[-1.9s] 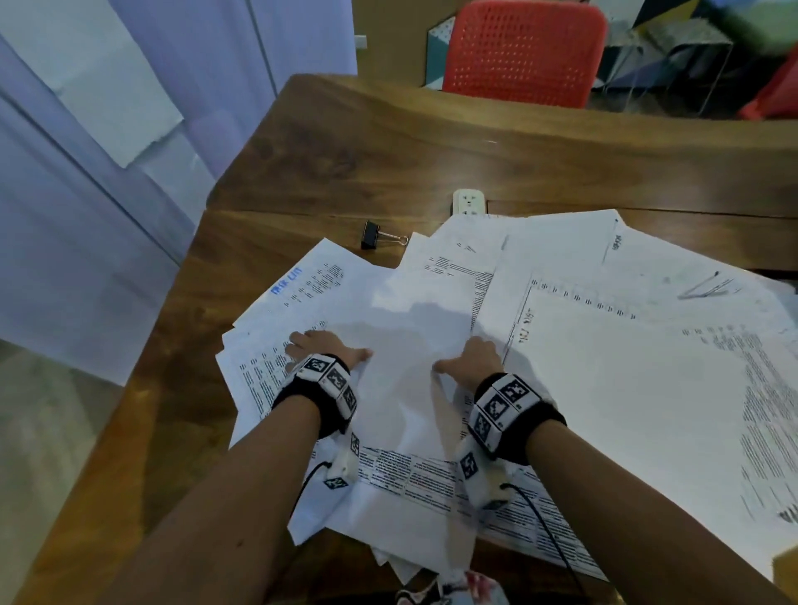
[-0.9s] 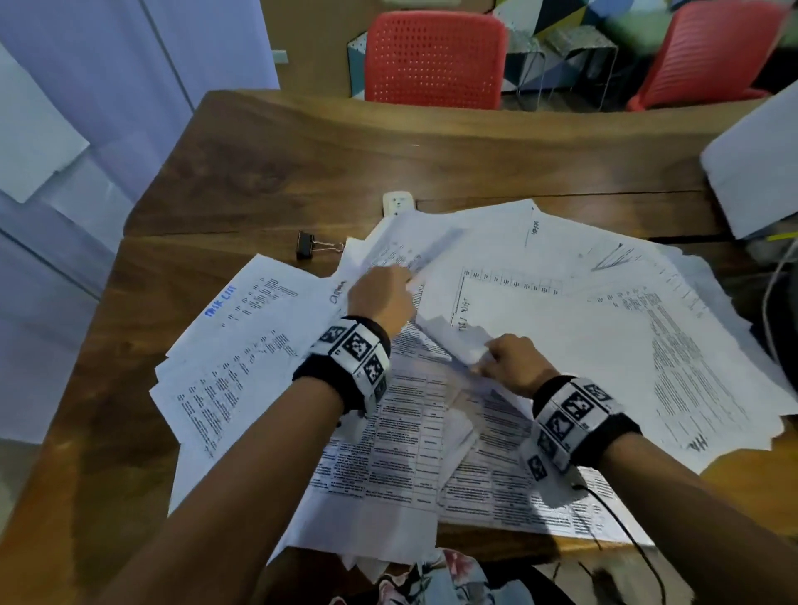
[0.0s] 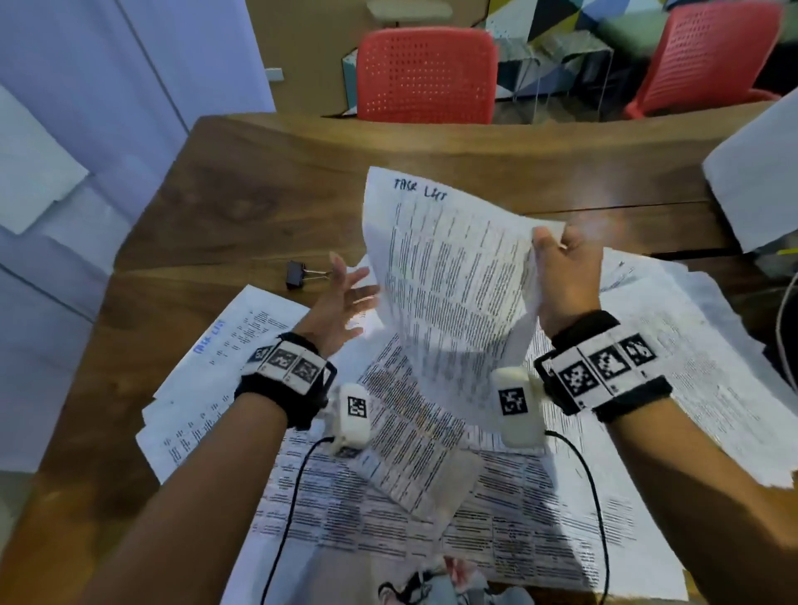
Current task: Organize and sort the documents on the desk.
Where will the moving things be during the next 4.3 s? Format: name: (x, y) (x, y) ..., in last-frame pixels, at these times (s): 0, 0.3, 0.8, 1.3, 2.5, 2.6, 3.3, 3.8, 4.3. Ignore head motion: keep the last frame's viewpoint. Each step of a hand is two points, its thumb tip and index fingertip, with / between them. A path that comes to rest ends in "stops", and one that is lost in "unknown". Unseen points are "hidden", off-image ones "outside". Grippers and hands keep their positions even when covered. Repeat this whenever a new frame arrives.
sheet headed TASK LIST in black: (451, 293) (429, 372) (416, 401) (471, 363) (497, 383) (493, 387) (416, 383) hidden hidden
printed sheet with blank back: (418, 430) (386, 475) (402, 520) (467, 477) (531, 491) (533, 494) hidden hidden hidden
printed sheet marked HR: (698, 374) (698, 374) (698, 374) (698, 374) (655, 399) (650, 372) (508, 370) (511, 382) (494, 376)
stack of printed table sheets: hidden hidden hidden hidden hidden hidden (619, 367) (601, 361) (711, 200)
left hand: (336, 238)/(374, 269) (411, 325)/(387, 330) (384, 350)/(350, 327) (421, 320)/(408, 321) (435, 342)/(429, 334) (430, 346)/(423, 339) (406, 320)/(409, 343) (445, 314)/(419, 331) (417, 361)/(411, 354)
right hand: (533, 232)/(535, 250) (530, 317)/(519, 331) (467, 356)/(485, 345) (525, 334)/(571, 347) (654, 359)/(659, 359) (676, 327)/(661, 328) (456, 370)/(439, 344) (584, 331)/(586, 329) (608, 233)/(586, 230)

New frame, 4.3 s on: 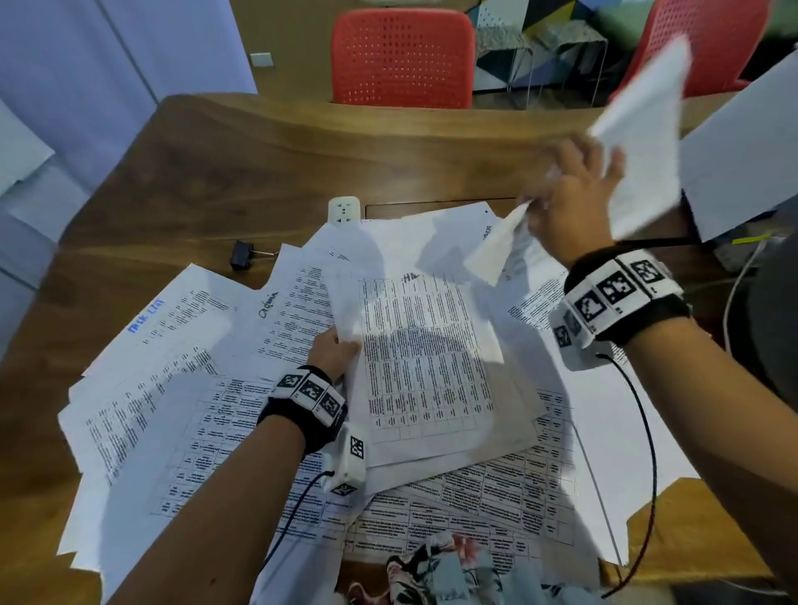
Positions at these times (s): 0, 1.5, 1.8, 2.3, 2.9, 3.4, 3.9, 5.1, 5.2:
stack of printed table sheets: (611, 168) (416, 277) (419, 147) (391, 209) (281, 245) (88, 229) (279, 351) (318, 331) (319, 338)
left hand: (355, 344)/(354, 337) (336, 247)/(362, 254) (349, 212)/(338, 196) (312, 176)/(301, 161) (257, 263)/(237, 254) (82, 239)/(57, 224) (241, 347)/(224, 356) (288, 338)/(277, 326) (287, 345)/(280, 328)
right hand: (535, 211)/(516, 208) (460, 263)/(481, 275) (500, 177)/(520, 165) (496, 168)/(512, 134) (389, 263)/(410, 248) (311, 398)/(313, 370) (387, 293)/(401, 283) (401, 300)/(398, 278) (398, 309)/(387, 299)

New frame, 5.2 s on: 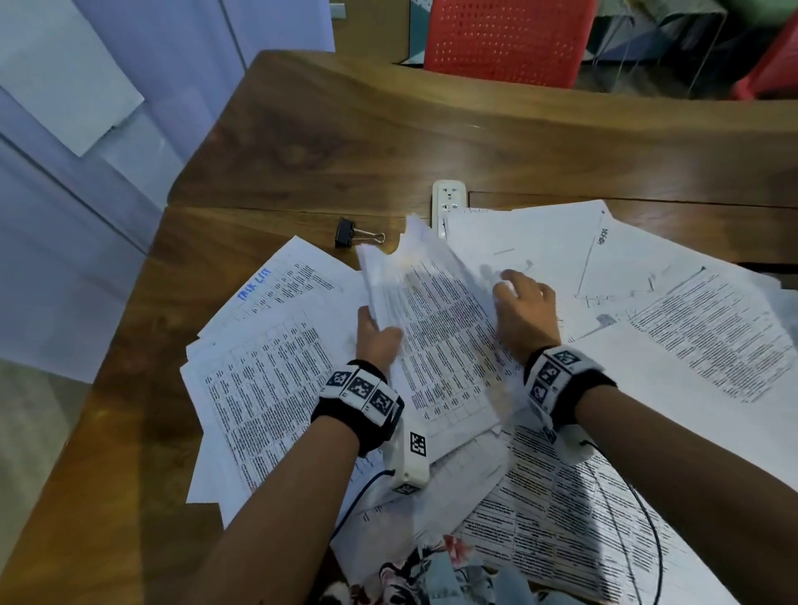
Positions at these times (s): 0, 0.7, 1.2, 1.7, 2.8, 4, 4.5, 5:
stack of printed table sheets: (446, 337) (468, 253) (516, 224) (523, 245) (447, 281) (327, 387) (287, 389) (316, 409)
left hand: (396, 334)/(388, 315) (412, 257)/(415, 236) (447, 226)/(429, 194) (468, 223)/(457, 199) (371, 298)/(347, 324) (252, 363)/(232, 369) (273, 382)/(239, 373) (276, 383)/(236, 373)
right hand: (511, 311)/(500, 299) (522, 269)/(522, 251) (569, 261)/(583, 232) (623, 211)/(750, 130) (502, 260)/(502, 265) (374, 360)/(386, 338) (315, 402)/(305, 379) (340, 409)/(353, 371)

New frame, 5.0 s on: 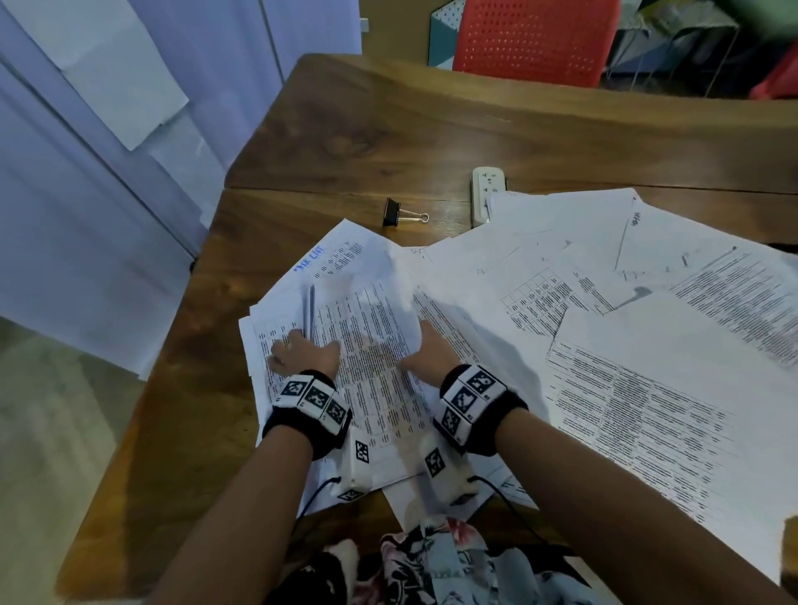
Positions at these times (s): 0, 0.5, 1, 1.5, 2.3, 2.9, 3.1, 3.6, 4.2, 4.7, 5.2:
stack of printed table sheets: (372, 368) (382, 367) (431, 183) (459, 272) (439, 249) (445, 238) (441, 233) (434, 233) (424, 238) (302, 276) (283, 336)
left hand: (335, 343)/(296, 335) (346, 339)/(287, 366) (351, 213)/(356, 210) (399, 228)/(390, 216) (363, 218)/(363, 205) (362, 174)/(376, 122) (355, 182)/(341, 153) (348, 163)/(333, 145) (362, 250)/(357, 231) (260, 257)/(241, 251) (239, 338)/(200, 320)
right hand: (397, 366)/(406, 334) (419, 355)/(441, 322) (492, 248)/(506, 216) (550, 209)/(573, 124) (513, 247)/(510, 212) (547, 201)/(538, 135) (538, 221)/(564, 155) (535, 223)/(543, 182) (508, 263)/(509, 242) (378, 299)/(389, 302) (355, 352)/(360, 341)

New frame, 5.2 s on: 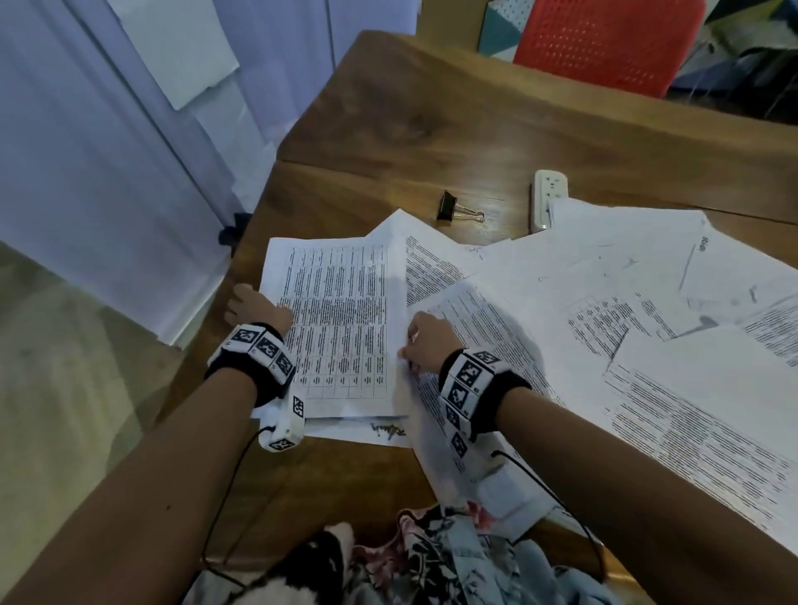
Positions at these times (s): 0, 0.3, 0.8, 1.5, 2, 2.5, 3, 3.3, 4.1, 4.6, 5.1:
stack of printed table sheets: (337, 322) (333, 326) (327, 323) (321, 319) (321, 319) (321, 319) (321, 319) (321, 319) (321, 319) hidden hidden
sheet headed TASK LIST in blue: (365, 284) (365, 284) (365, 284) (365, 284) (411, 190) (527, 15) hidden hidden hidden hidden hidden
printed sheets headed ADMIN: (480, 343) (480, 343) (485, 322) (466, 263) (485, 249) (622, 169) (639, 246) (618, 246) (474, 188) (361, 318) (328, 298)
printed table sheet: hidden hidden hidden hidden hidden (490, 375) (490, 375) (490, 375) (490, 375) (490, 375) (460, 336)
left hand: (285, 317)/(247, 293) (359, 309)/(327, 273) (412, 323)/(376, 282) (423, 320)/(392, 265) (422, 318)/(411, 278) (473, 185)/(451, 168) (482, 230)/(475, 204) (477, 244)/(472, 229) (386, 183)/(367, 182) (299, 302)/(264, 301) (354, 303)/(311, 272)
right hand: (403, 347)/(409, 336) (476, 336)/(515, 314) (507, 294)/(506, 286) (469, 258)/(479, 229) (503, 205)/(498, 212) (646, 152)/(655, 135) (633, 214)/(735, 134) (636, 232)/(681, 160) (520, 262)/(511, 260) (414, 351)/(417, 338) (479, 315)/(501, 292)

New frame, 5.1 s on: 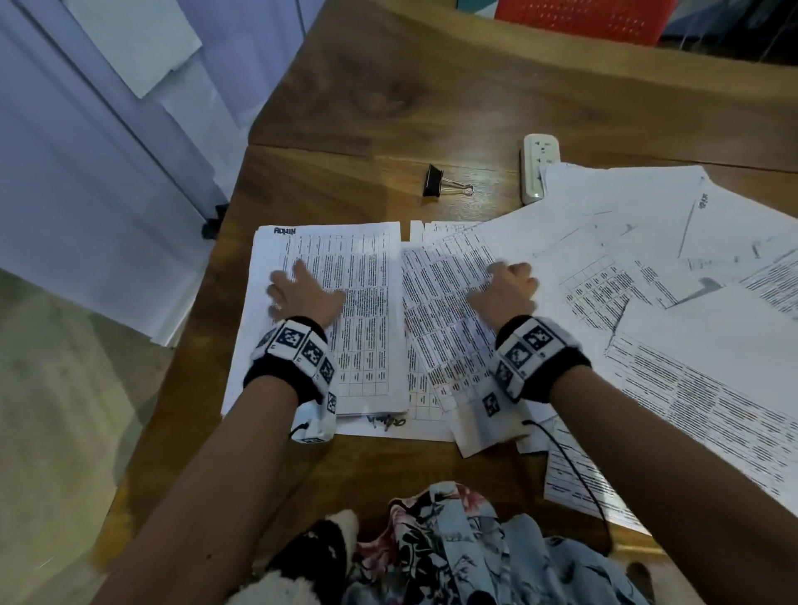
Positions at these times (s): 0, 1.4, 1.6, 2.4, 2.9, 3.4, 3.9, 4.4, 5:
printed table sheet: (455, 318) (376, 190) (386, 258) (405, 283) (387, 287) hidden hidden hidden hidden
sheet marked admin in cursive: (418, 412) (418, 412) (418, 412) (579, 99) (486, 278) (465, 267) (597, 99) (573, 213) (473, 166)
left hand: (342, 292)/(295, 262) (338, 217)/(322, 237) (336, 271)/(304, 272) (356, 291)/(329, 290) (365, 245)/(367, 280) (426, 231)/(422, 229) (448, 160)/(391, 145) (454, 199)/(456, 181) (356, 184)/(376, 195)
right hand: (474, 294)/(495, 268) (483, 250)/(487, 251) (470, 272)/(490, 267) outside/(621, 33) (569, 205)/(552, 210) (491, 233)/(476, 154) (592, 159)/(591, 129) (603, 221)/(613, 176) (536, 235)/(553, 230)

